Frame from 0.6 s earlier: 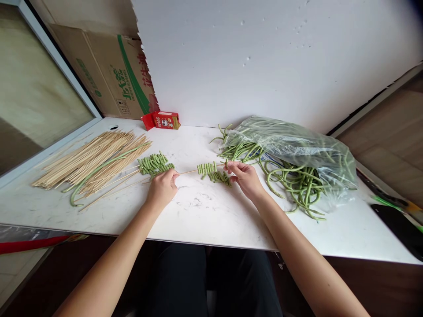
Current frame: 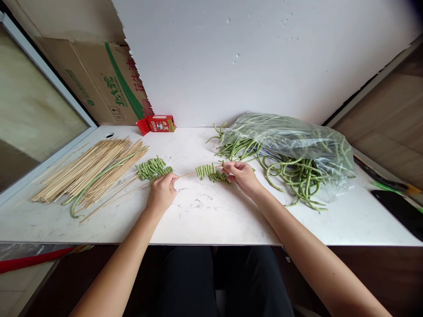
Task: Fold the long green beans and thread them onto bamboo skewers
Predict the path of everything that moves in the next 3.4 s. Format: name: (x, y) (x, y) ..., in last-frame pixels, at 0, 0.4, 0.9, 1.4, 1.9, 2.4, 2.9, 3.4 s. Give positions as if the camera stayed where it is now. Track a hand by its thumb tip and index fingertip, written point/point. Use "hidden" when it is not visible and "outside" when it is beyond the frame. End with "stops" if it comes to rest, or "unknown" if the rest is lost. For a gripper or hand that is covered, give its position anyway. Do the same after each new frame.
right hand: (223, 164)/(224, 170) (222, 164)/(222, 170) (222, 164)/(221, 171) (222, 165)/(221, 171) (219, 168)/(219, 173) (221, 165)/(219, 170) (224, 174)/(229, 179) (225, 174)/(225, 175)

